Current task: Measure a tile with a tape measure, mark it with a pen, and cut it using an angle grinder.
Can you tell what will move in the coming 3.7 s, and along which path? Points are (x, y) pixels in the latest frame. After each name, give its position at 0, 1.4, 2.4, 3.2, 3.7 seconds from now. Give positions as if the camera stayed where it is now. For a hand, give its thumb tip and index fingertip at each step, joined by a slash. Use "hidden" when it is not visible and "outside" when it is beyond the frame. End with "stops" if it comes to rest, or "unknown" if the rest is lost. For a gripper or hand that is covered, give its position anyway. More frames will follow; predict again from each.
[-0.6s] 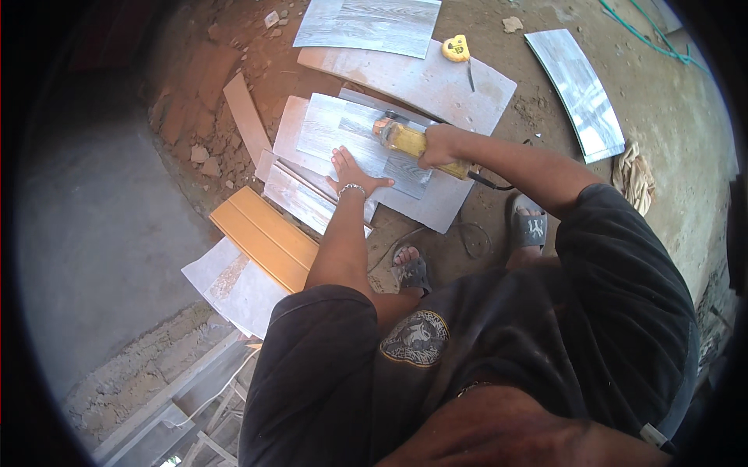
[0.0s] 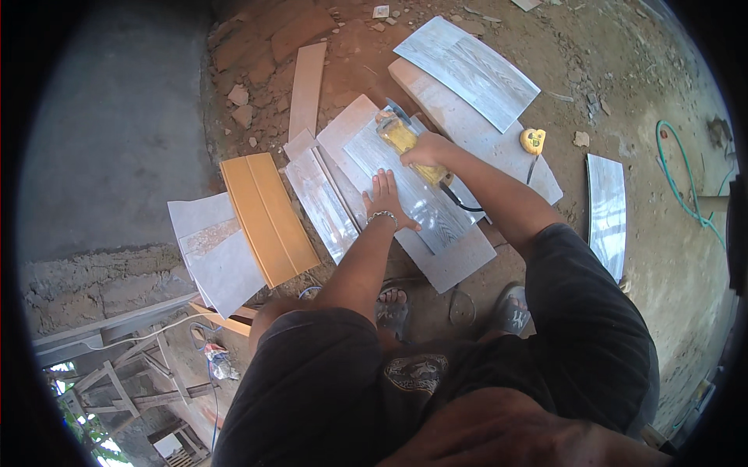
yellow angle grinder: (409, 145) (452, 74) (479, 108) stops
grey wood-grain tile: (408, 184) (408, 184) (411, 179) (378, 180) (380, 182)
right hand: (406, 164)/(422, 157) (464, 102)/(477, 85) (458, 205)/(467, 207) (398, 188)/(392, 178) (402, 189)/(393, 181)

